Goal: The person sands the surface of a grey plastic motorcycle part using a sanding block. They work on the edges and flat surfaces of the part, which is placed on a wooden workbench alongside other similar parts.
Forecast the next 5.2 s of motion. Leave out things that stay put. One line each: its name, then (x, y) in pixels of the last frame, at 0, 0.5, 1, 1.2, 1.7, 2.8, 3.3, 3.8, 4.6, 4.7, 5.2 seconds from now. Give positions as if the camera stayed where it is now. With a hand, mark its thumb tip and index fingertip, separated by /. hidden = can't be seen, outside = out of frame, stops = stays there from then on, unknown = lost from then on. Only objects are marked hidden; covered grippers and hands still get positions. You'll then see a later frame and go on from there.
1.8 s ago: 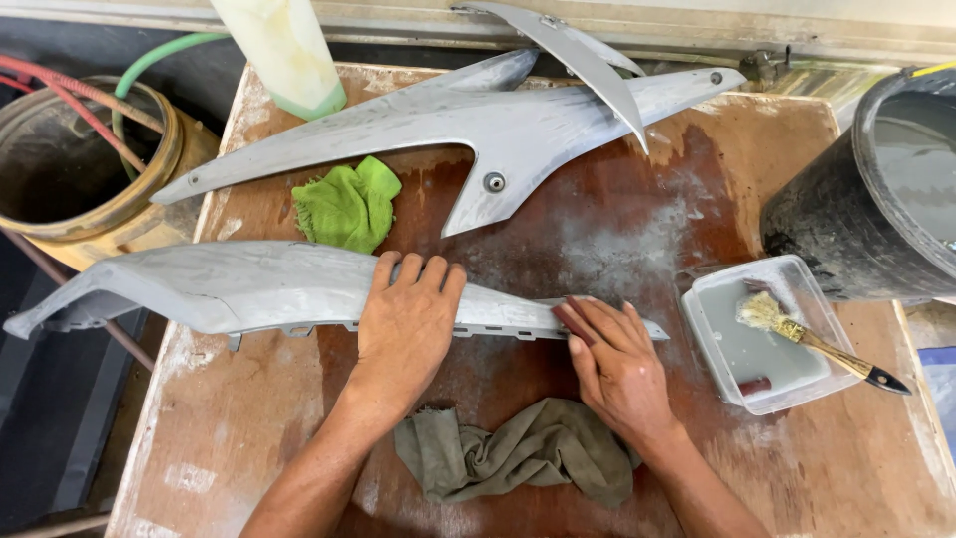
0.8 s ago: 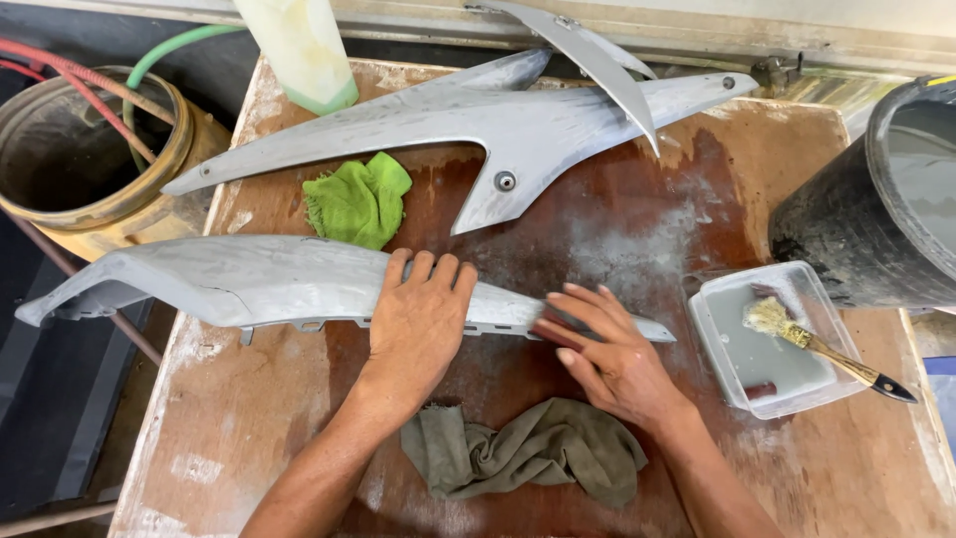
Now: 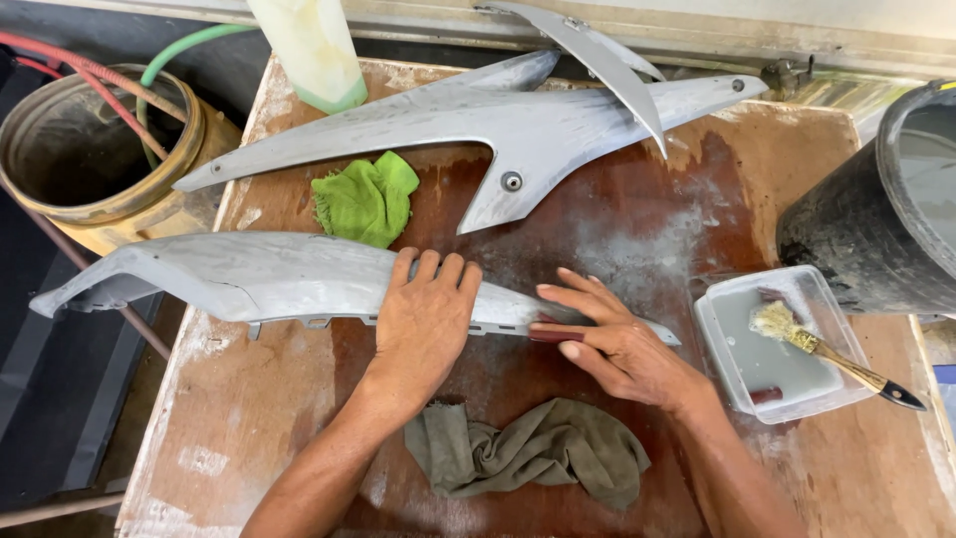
long grey plastic motorcycle panel with slotted tabs: (341, 279) (343, 280) (342, 279) (341, 279) (342, 281) (346, 281) (347, 281) (346, 286) (378, 321) (390, 324) (404, 334)
reddish-brown sanding block: (557, 333) (530, 329) (518, 325) (560, 331) (567, 331) (530, 316) (541, 310) (564, 318) (618, 295) (620, 293) (634, 292)
left hand: (447, 298)/(467, 272) (447, 299)/(467, 274) (446, 300)/(467, 272) (448, 300)/(468, 272) (448, 299)/(471, 270) (448, 300)/(472, 269) (450, 299)/(472, 270) (450, 302)/(473, 270) (477, 316)/(498, 274) (490, 313)/(511, 275) (512, 352)/(534, 286)
right hand: (564, 347)/(532, 333) (542, 345)/(511, 332) (534, 343)/(503, 330) (567, 348)/(534, 334) (571, 349)/(543, 325) (540, 338)/(516, 308) (546, 330)/(528, 296) (563, 332)/(552, 298) (607, 309)/(609, 274) (611, 306)/(614, 271) (621, 302)/(628, 270)

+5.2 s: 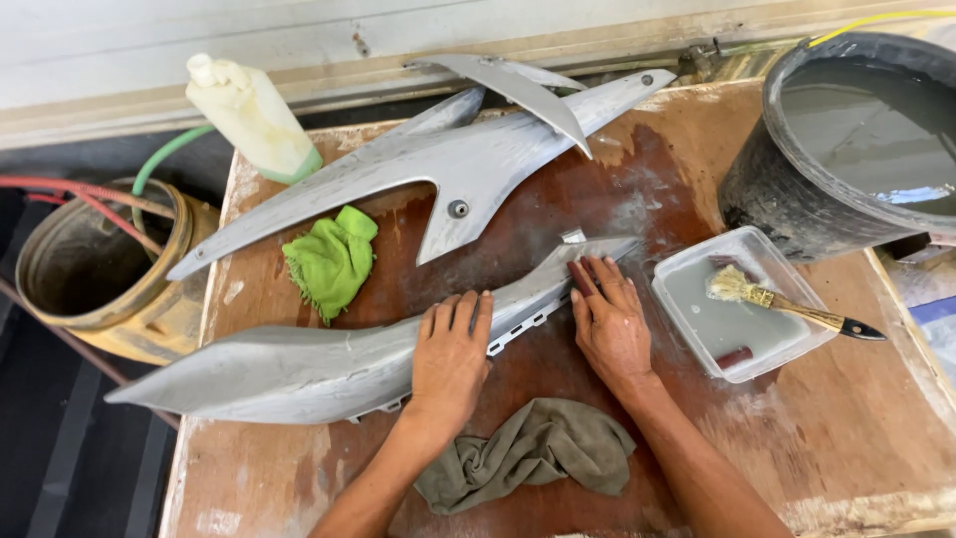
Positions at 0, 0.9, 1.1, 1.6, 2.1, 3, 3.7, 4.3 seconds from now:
reddish-brown sanding block: (583, 281) (520, 327) (538, 311) (532, 317) (547, 304) (568, 290) (559, 295) (533, 319)
left hand: (486, 360)/(487, 295) (479, 310)/(480, 280) (478, 312)/(479, 285) stops
right hand: (573, 293)/(572, 262) (517, 335)/(510, 305) (531, 329)/(528, 301) (529, 332)/(524, 302) (548, 318)/(544, 291) (558, 310)/(559, 289) (548, 315)/(549, 286) (530, 330)/(531, 304)

